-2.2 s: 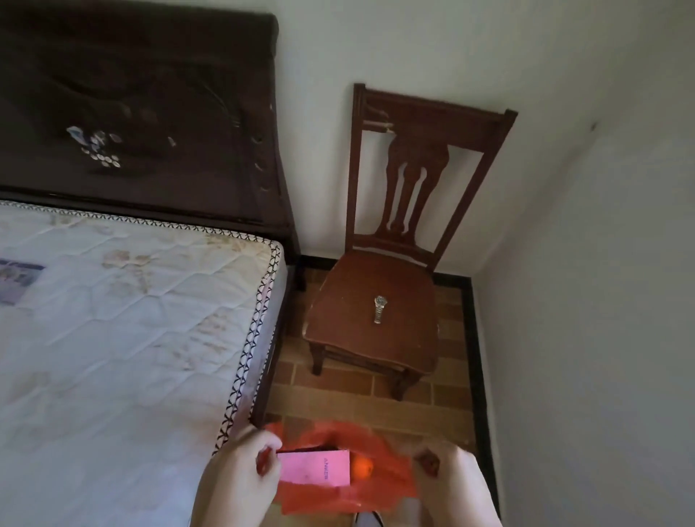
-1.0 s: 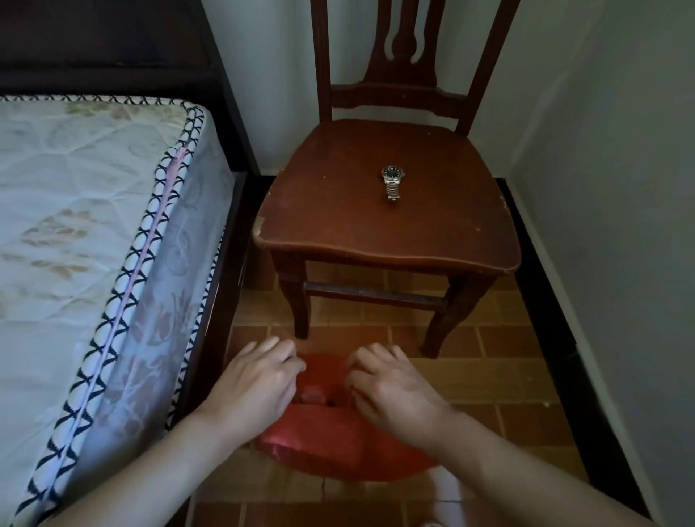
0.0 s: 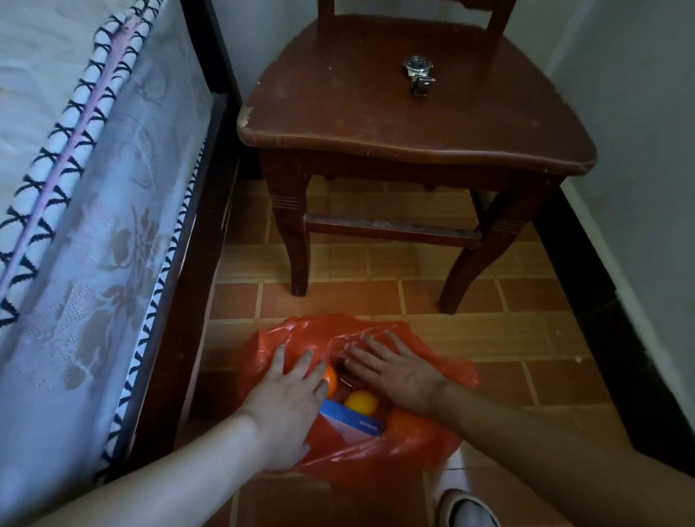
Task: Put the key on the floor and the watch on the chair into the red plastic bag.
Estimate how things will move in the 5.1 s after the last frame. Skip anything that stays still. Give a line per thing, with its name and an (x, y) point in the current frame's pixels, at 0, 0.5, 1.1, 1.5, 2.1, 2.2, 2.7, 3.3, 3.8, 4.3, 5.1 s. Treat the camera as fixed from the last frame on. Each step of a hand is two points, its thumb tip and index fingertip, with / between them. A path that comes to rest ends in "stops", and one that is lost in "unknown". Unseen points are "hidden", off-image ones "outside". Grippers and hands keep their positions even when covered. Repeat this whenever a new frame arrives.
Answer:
red plastic bag: (350, 402) (362, 394) (373, 393) (375, 403) (377, 403) (377, 401) (376, 394) stops
silver metal wristwatch: (419, 74) (419, 74) (419, 74) (419, 74) (419, 74) (419, 74) (419, 74) (414, 77) (407, 89) (409, 169) (364, 328)
left hand: (314, 439)/(332, 371) (314, 431)/(322, 375) (340, 432)/(348, 367) (315, 432)/(321, 370) (316, 433)/(330, 373) (315, 431)/(327, 372) (349, 346)/(350, 296) (322, 270)/(325, 225) (330, 279)/(334, 237) (338, 285)/(343, 252) (354, 333)/(357, 315)
right hand: (379, 378)/(346, 354) (400, 355)/(378, 322) (405, 432)/(394, 348) (424, 421)/(413, 366) (398, 366)/(377, 338) (404, 361)/(385, 335) (386, 308)/(370, 268) (405, 89)/(412, 53) (396, 148)/(411, 114) (453, 186)/(445, 184) (393, 331)/(393, 331)

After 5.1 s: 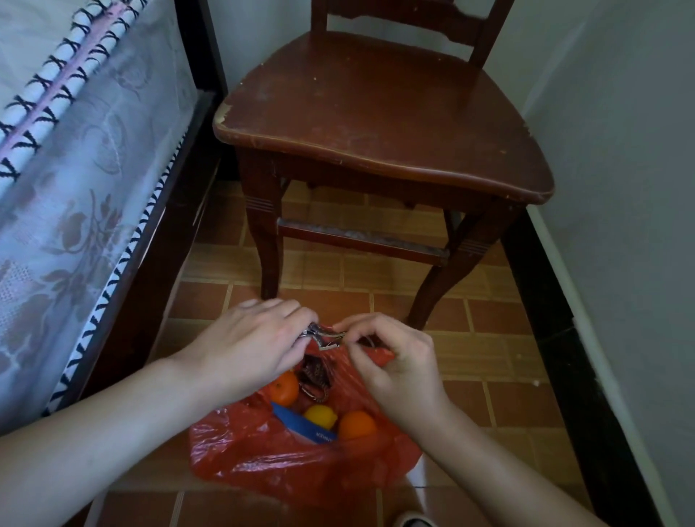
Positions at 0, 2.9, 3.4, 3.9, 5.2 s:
red plastic bag: (309, 429) hidden (315, 413) (322, 412) (326, 407)
silver metal wristwatch: (323, 335) (307, 400) (305, 406) stops
right hand: (351, 340)/(350, 340) (341, 401)/(332, 394) (366, 422)/(372, 379) (383, 409)/(394, 379) (372, 389)/(365, 371)

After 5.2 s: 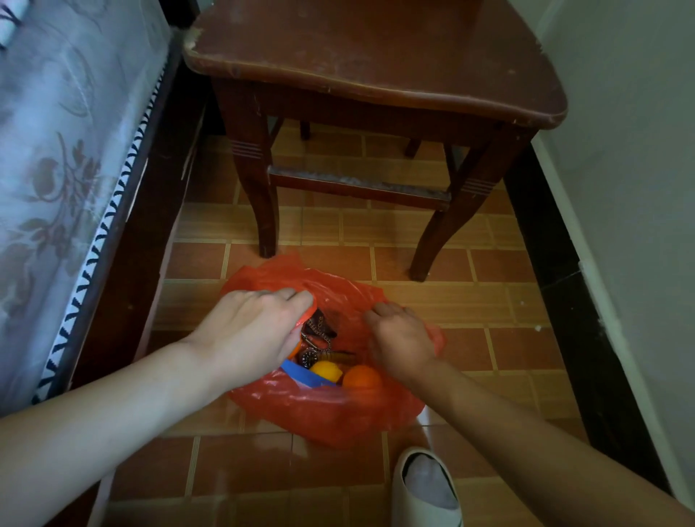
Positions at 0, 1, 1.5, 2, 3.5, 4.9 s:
red plastic bag: (328, 353) (309, 357) (304, 318) hidden hidden hidden
left hand: (303, 322)/(309, 304) (291, 273)/(285, 274) (263, 248)/(252, 261) unknown
right hand: (374, 337)/(367, 320) (317, 263)/(313, 256) (391, 251)/(373, 227) unknown

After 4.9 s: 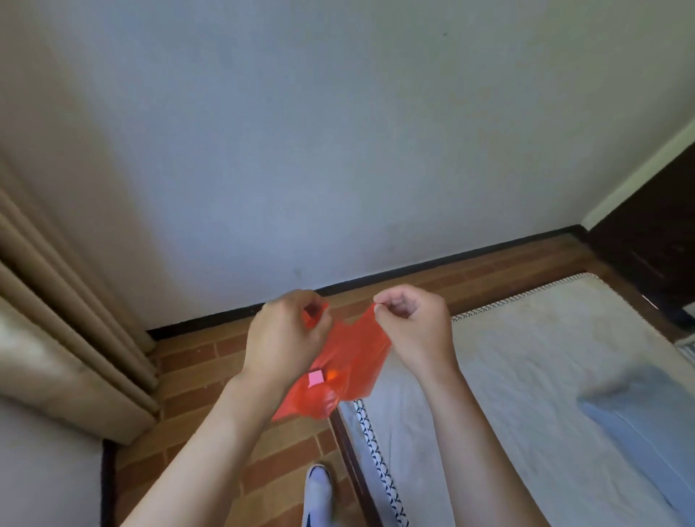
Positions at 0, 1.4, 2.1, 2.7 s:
red plastic bag: (339, 369) (221, 243) (199, 272) (199, 284)
left hand: (329, 310)/(325, 313) (202, 243)/(202, 244) (185, 272)/(184, 273) (197, 287)/(198, 288)
right hand: (380, 310)/(374, 303) (237, 232)/(231, 227) (215, 269)/(210, 267) (210, 279)/(206, 280)

